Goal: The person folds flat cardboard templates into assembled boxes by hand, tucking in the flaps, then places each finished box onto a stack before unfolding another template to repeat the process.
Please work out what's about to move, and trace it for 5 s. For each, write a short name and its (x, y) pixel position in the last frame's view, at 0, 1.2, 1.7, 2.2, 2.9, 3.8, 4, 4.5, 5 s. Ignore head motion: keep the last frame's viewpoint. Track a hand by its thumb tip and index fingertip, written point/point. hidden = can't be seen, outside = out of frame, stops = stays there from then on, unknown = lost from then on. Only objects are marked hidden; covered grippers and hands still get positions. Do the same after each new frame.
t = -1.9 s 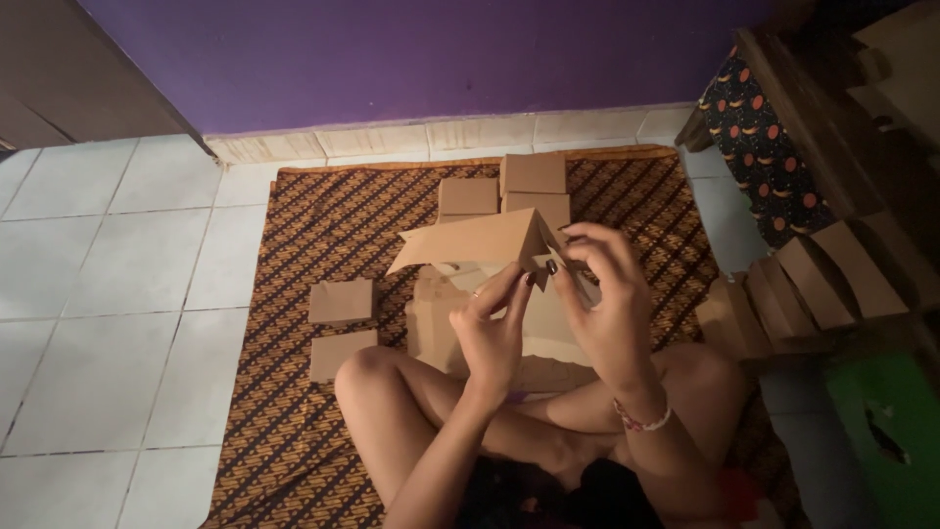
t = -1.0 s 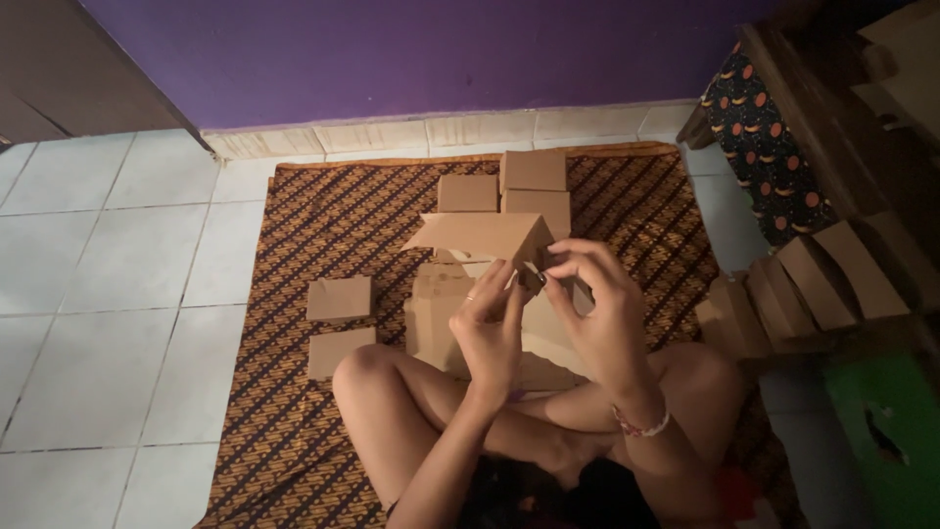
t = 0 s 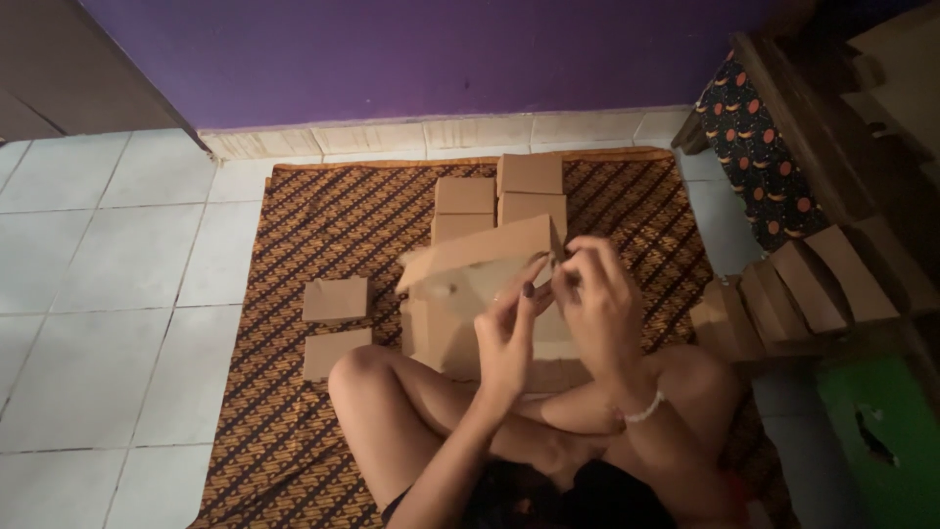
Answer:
brown cardboard box template: (499, 272) (555, 273) (502, 282) (505, 285) (500, 321) (486, 323) (486, 322) (486, 318) (486, 311)
left hand: (530, 284)/(545, 258) (478, 281)/(489, 264) (521, 308)/(525, 294) (531, 318)/(529, 307) (542, 302)/(556, 303) (536, 290)/(543, 299) (535, 289)/(541, 297) (529, 289)/(541, 281) (539, 298)/(539, 299)
right hand: (562, 265)/(568, 277) (631, 261)/(640, 263) (568, 289)/(545, 259) (534, 287)/(533, 296) (556, 280)/(565, 277) (558, 285)/(569, 286) (558, 287)/(569, 285) (556, 290)/(574, 294) (564, 277)/(571, 281)

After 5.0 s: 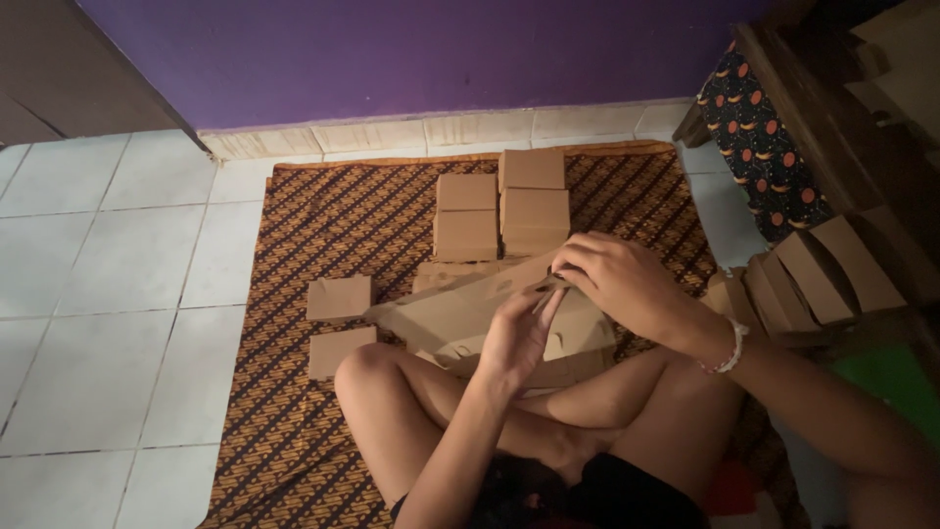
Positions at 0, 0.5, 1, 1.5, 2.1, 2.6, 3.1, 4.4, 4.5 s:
brown cardboard box template: (485, 306) (488, 302) (493, 299) (501, 297) (536, 293) (529, 291) (520, 310) (517, 297) (515, 297)
left hand: (537, 291)/(537, 293) (526, 287)/(530, 281) (531, 281)/(539, 284) (543, 300)/(553, 279) (484, 273)/(519, 284) (538, 294)/(527, 291) (501, 278)/(515, 285) (534, 316)/(531, 297) (536, 316)/(532, 297)
right hand: (562, 269)/(568, 274) (561, 277)/(566, 282) (566, 278)/(557, 269) (587, 257)/(577, 250) (618, 258)/(606, 252) (602, 261)/(579, 249) (587, 286)/(570, 286) (575, 265)/(578, 269) (570, 269)/(574, 271)

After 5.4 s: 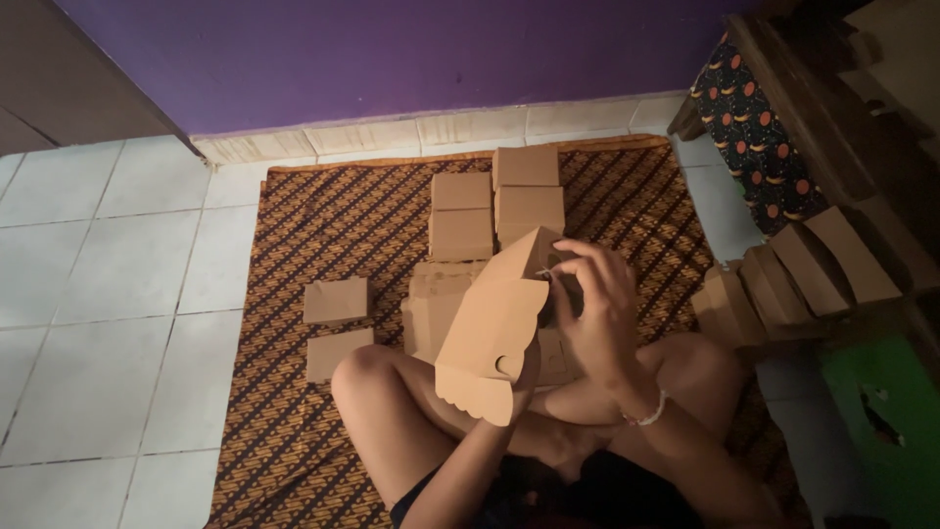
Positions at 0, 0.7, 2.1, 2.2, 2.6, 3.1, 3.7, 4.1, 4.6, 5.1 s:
brown cardboard box template: (504, 309) (499, 309) (499, 303) (497, 298) (479, 294) (492, 290) (499, 310) (514, 322) (517, 319) (517, 315)
left hand: (540, 315)/(520, 299) (540, 317)/(525, 304) (520, 312)/(533, 291) (515, 306)/(530, 287) (527, 286)/(509, 290) (535, 327)/(527, 339) (562, 328)/(555, 322) (517, 295)/(522, 297) (498, 284)/(508, 298) (497, 292)/(503, 307)
right hand: (550, 274)/(552, 276) (543, 284)/(545, 283) (546, 287)/(542, 296) (533, 304)/(536, 294) (554, 303)/(531, 287) (505, 330)/(497, 319) (525, 301)/(523, 306) (552, 278)/(548, 274) (546, 292)/(542, 298) (551, 289)/(546, 290)

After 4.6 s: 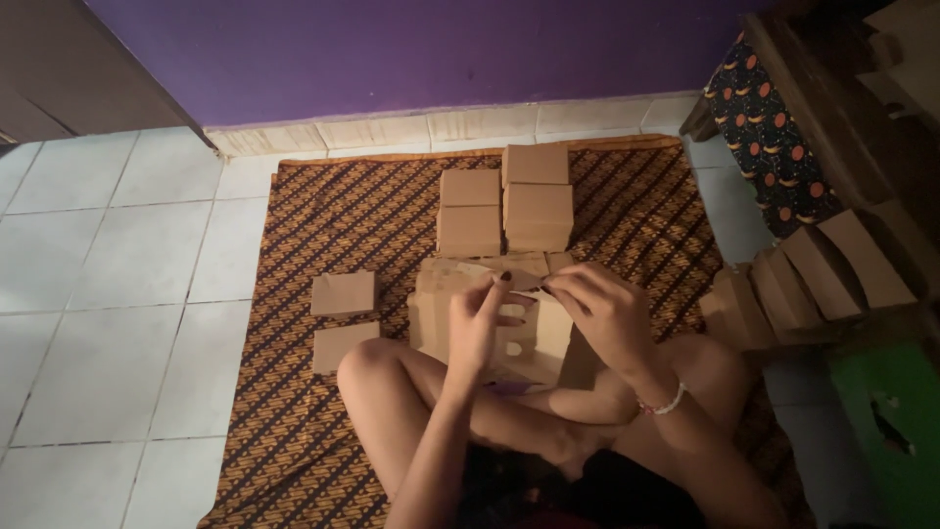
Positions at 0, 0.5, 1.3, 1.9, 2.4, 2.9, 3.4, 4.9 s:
brown cardboard box template: (526, 312) (527, 307) (530, 280) (523, 278) (520, 280) (518, 281) (521, 280) (518, 271)
left hand: (508, 275)/(517, 290) (507, 284)/(512, 299) (535, 289)/(535, 264) (544, 287)/(535, 267) (544, 289)/(536, 269) (545, 289)/(537, 270) (542, 289)/(537, 268) (556, 303)/(548, 265)
right hand: (556, 285)/(551, 290) (561, 282)/(556, 282) (577, 255)/(579, 256) (567, 264)/(575, 266) (563, 268)/(572, 267) (559, 271)/(569, 272) (557, 273)/(560, 272) (550, 281)/(557, 275)

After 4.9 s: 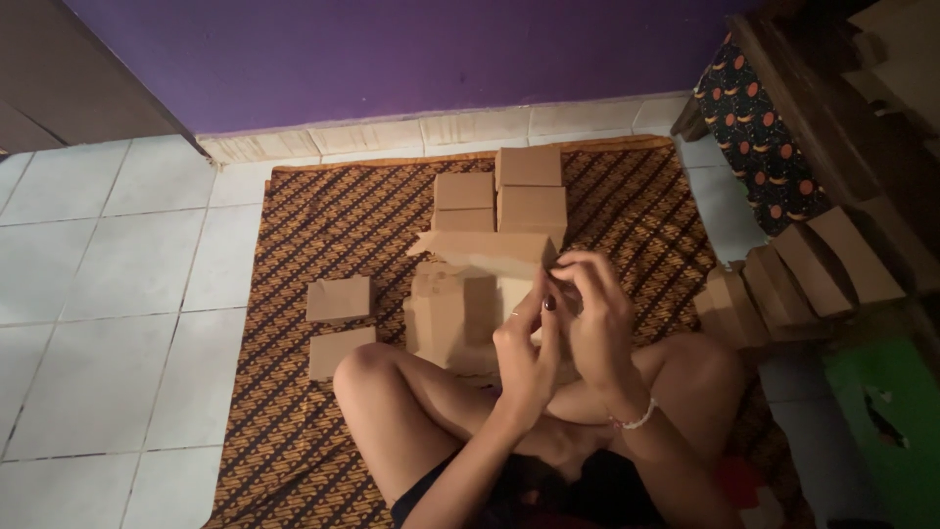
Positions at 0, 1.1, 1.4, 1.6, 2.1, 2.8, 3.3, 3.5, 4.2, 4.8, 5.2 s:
brown cardboard box template: (511, 273) (557, 281) (559, 283) (551, 279) (516, 267) (511, 277) (512, 316) (517, 315) stops
left hand: (549, 305)/(541, 267) (482, 270)/(501, 274) (491, 281)/(506, 272) (499, 281)/(512, 273) (539, 312)/(531, 288) (549, 321)/(547, 304) (557, 309)/(563, 336) (554, 300)/(567, 328) (549, 293)/(557, 300) (544, 292)/(554, 286) (542, 294)/(552, 285)
right hand: (543, 283)/(550, 277) (639, 255)/(640, 261) (642, 258)/(647, 261) (625, 262)/(631, 238) (516, 302)/(517, 284) (532, 280)/(541, 296) (545, 250)/(558, 273) (543, 247)/(552, 257) (532, 278)/(572, 291) (538, 275)/(572, 276) (541, 275)/(569, 274)

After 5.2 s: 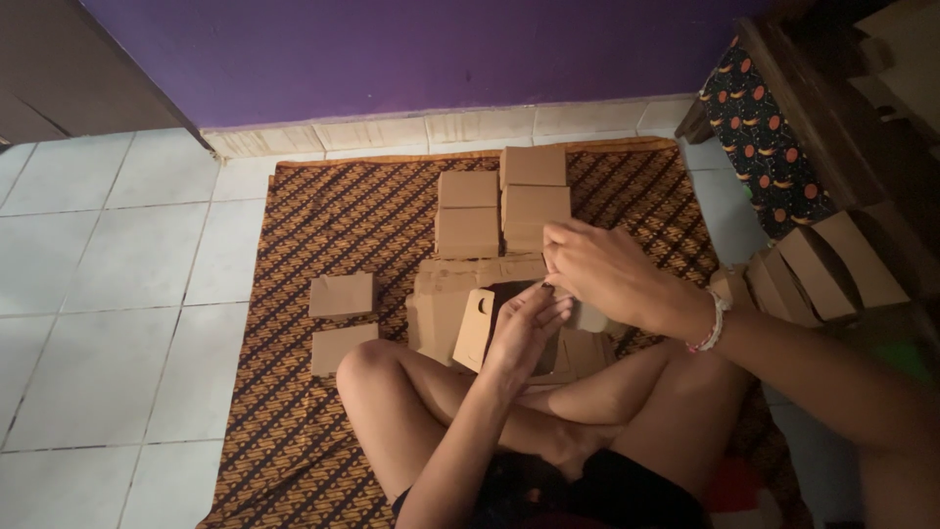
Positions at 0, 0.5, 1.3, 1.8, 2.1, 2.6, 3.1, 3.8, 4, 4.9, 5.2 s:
left hand: (548, 292)/(558, 283) (545, 293)/(554, 283) (560, 300)/(560, 282) (553, 299)/(555, 290) (545, 284)/(544, 295) (545, 283)/(532, 310) (549, 306)/(554, 291) (491, 285)/(506, 285) (489, 280)/(506, 289) (484, 284)/(512, 301) (462, 283)/(480, 287)
right hand: (548, 272)/(576, 272) (545, 266)/(571, 271) (586, 281)/(579, 273) (585, 282)/(571, 266) (565, 283)/(578, 293) (556, 284)/(564, 291) (568, 262)/(565, 270) (584, 271)/(567, 272) (579, 275)/(553, 266) (552, 274)/(518, 257) (550, 277)/(518, 265)

